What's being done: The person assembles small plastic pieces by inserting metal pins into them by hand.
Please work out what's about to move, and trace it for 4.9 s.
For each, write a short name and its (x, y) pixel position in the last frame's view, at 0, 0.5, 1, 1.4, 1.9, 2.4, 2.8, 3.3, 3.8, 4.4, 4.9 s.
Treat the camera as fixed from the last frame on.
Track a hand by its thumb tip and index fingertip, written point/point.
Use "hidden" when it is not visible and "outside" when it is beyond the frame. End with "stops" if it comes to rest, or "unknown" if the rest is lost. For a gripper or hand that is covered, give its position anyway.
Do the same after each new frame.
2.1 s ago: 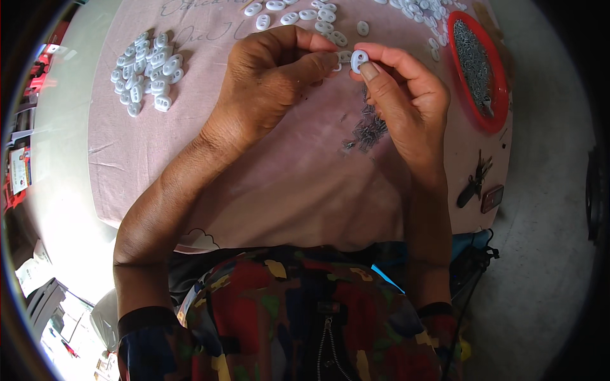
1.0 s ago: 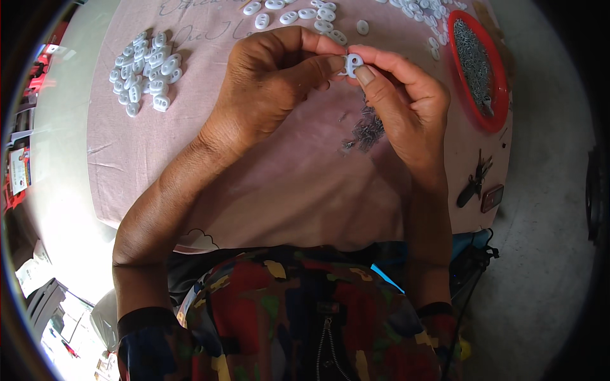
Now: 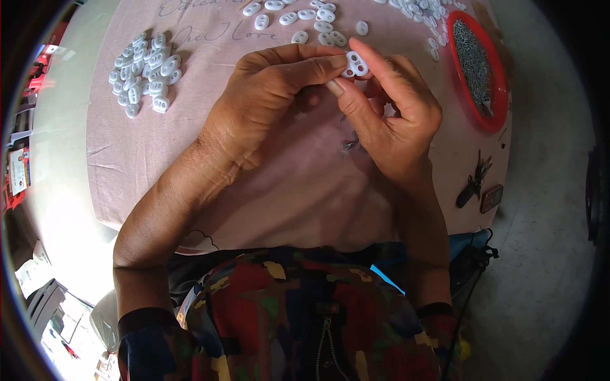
white oval two-hole plastic shell: (357, 64) (355, 74) (357, 73) (358, 76) (360, 79) (354, 84) (353, 92) (346, 102) (347, 107) hidden hidden
white plastic cord lock insert: (348, 70) (344, 77) (350, 77) (349, 80) (357, 81) (346, 89) (351, 94) (345, 102) (345, 108) hidden hidden
left hand: (335, 62)/(340, 60) (344, 60)/(347, 68) (342, 61)/(345, 71) (352, 68)/(352, 71) (349, 69)/(350, 76) (347, 76)/(344, 78) (341, 81)/(334, 88) (335, 92)/(327, 103) (338, 95)/(329, 108) (172, 75)/(167, 86) (304, 67)/(305, 58)
right hand: (343, 84)/(356, 41) (351, 86)/(357, 51) (353, 83)/(355, 42) (350, 86)/(353, 45) (355, 85)/(355, 54) (341, 94)/(354, 66) (338, 103)/(364, 92) (334, 108)/(359, 103) (334, 110)/(356, 105) (369, 93)/(377, 86) (378, 87)/(384, 82)

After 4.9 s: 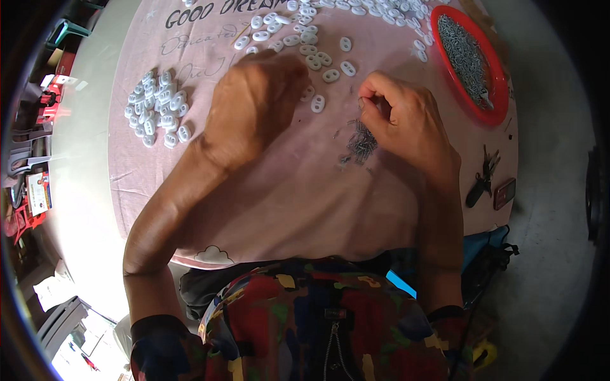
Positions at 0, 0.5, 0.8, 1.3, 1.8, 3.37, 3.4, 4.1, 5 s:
white plastic cord lock insert: hidden hidden hidden (311, 31) (316, 50) (316, 86) (315, 86) (323, 100) (326, 104)
small metal spring: hidden hidden hidden hidden hidden (344, 83) (343, 83) (332, 96) (331, 101)
left hand: (299, 90)/(299, 82) (293, 34)/(292, 29) (298, 24)/(295, 18) (307, 35)/(306, 27) (304, 47)/(315, 41) (307, 84)/(316, 80) (307, 85)/(316, 81) (322, 101)/(327, 94) (325, 107)/(327, 94)
right hand: (370, 100)/(375, 95) (374, 93)/(372, 82) (373, 90)/(370, 81) (376, 96)/(372, 88) (367, 95)/(365, 84) (357, 86)/(347, 75) (355, 88)/(344, 77) (349, 98)/(343, 81) (342, 99)/(341, 86)

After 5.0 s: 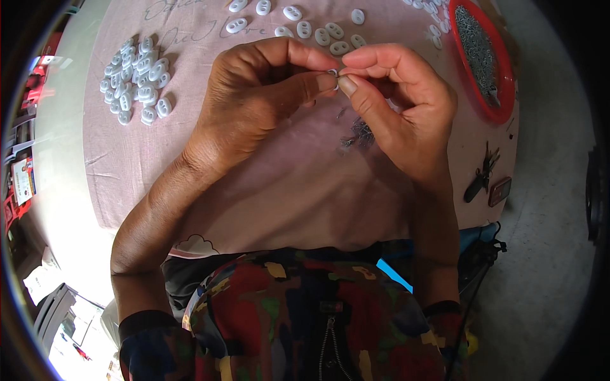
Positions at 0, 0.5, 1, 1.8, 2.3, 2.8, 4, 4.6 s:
white plastic cord lock insert: (334, 78) (334, 74) (333, 71) (331, 70) (332, 76) (332, 76) (309, 49) (329, 66)
white oval two-hole plastic shell: hidden hidden hidden hidden hidden hidden (338, 73) (357, 56)
small metal spring: (339, 76) (340, 73) (341, 72) (343, 69) (338, 74) (337, 76) (321, 45) (341, 65)
left hand: (333, 82)/(335, 67) (330, 77)/(329, 65) (321, 69)/(327, 62) (324, 68)/(328, 60) (327, 74)/(330, 69) (326, 75)/(332, 71) (302, 46)/(307, 43) (327, 63)/(327, 59)
right hand: (353, 75)/(353, 60) (357, 79)/(351, 68) (357, 75)/(354, 67) (364, 74)/(359, 61) (348, 75)/(353, 71) (347, 72)/(347, 72) (350, 80)/(351, 63) (362, 68)/(358, 55)

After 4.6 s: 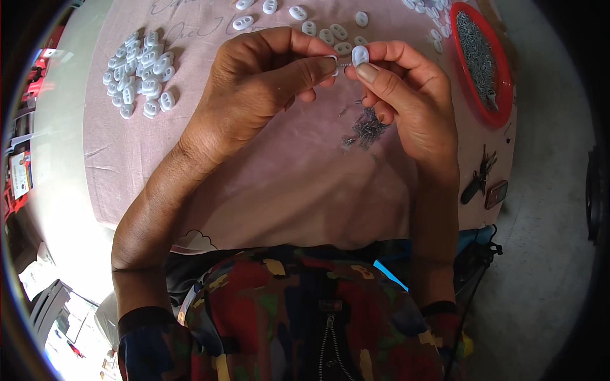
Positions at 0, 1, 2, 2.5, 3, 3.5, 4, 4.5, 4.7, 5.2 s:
white plastic cord lock insert: (333, 66) (332, 61) (335, 62) (341, 58) (348, 76) (343, 74) (343, 54) (340, 52) (337, 54) (351, 68)
white oval two-hole plastic shell: (360, 57) (357, 58) (347, 63) (346, 70) (343, 64) (346, 60) (352, 58) (346, 59) (341, 65) (352, 57)
left hand: (331, 62)/(331, 58) (328, 57)/(331, 55) (328, 54)/(329, 50) (332, 56)/(332, 56) (340, 76)/(335, 73) (337, 69)/(335, 57) (331, 56)/(334, 47) (332, 52)/(336, 45) (321, 54)/(324, 46) (336, 68)/(333, 68)
right hand: (365, 68)/(361, 56) (364, 72)/(355, 41) (354, 81)/(350, 45) (343, 84)/(349, 41) (347, 91)/(350, 49) (362, 72)/(360, 53) (361, 70)/(362, 53) (358, 70)/(357, 58) (353, 73)/(352, 44) (351, 80)/(357, 43)

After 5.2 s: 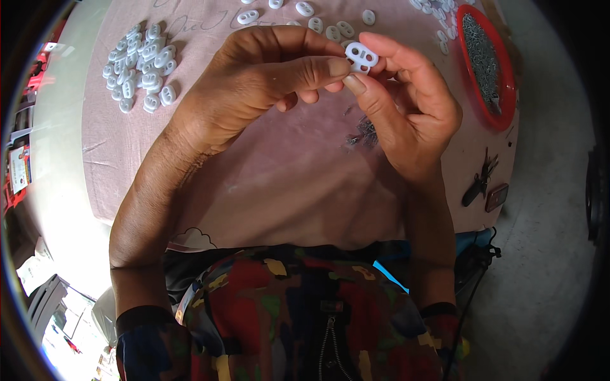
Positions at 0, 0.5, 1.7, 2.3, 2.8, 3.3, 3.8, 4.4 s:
white plastic cord lock insert: (359, 66) (352, 51) (346, 62) (350, 68) (353, 73) (358, 75) (348, 76) (343, 93)
white oval two-hole plastic shell: (361, 54) (353, 62) (353, 55) (360, 63) (357, 66) (361, 73) (352, 73) (348, 92)
left hand: (345, 65)/(340, 66) (341, 53)/(340, 56) (334, 53)/(335, 55) (338, 51)/(345, 62) (336, 60)/(338, 70) (343, 63)/(346, 73) (344, 62)/(340, 74) (338, 85)/(330, 93)
right hand: (359, 78)/(366, 41) (367, 71)/(365, 46) (348, 79)/(359, 48) (346, 84)/(364, 52) (349, 85)/(357, 37) (345, 83)/(352, 49) (336, 89)/(351, 44) (328, 102)/(358, 96)

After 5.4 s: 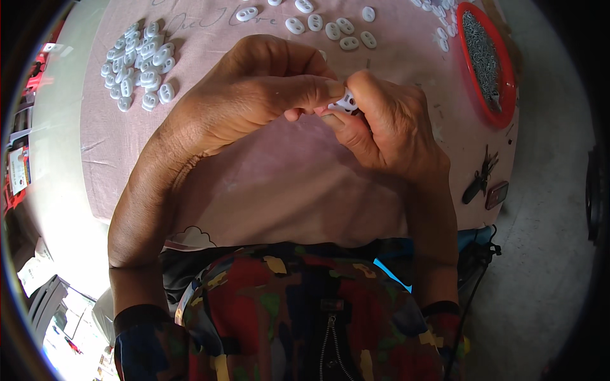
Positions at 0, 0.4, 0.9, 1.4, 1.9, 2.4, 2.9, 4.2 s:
white plastic cord lock insert: (341, 103) (342, 107) (344, 113) (352, 108) (252, 38) hidden hidden hidden
white oval two-hole plastic shell: (346, 102) (347, 106) (347, 112) (356, 107) (254, 38) hidden hidden hidden
small metal spring: hidden hidden hidden hidden hidden hidden (363, 71) (383, 55)
left hand: (343, 97)/(329, 104) (343, 97)/(327, 106) (341, 105)/(329, 111) (344, 107)/(334, 110) (230, 28)/(230, 39) (146, 61)/(146, 43) (297, 27)/(306, 9) (314, 2)/outside
right hand: (328, 112)/(353, 103) (321, 119)/(353, 103) (323, 120)/(356, 114) (329, 118)/(364, 109) (383, 76)/(391, 70) (359, 100)/(361, 91) (374, 75)/(382, 70) (388, 60)/(390, 56)

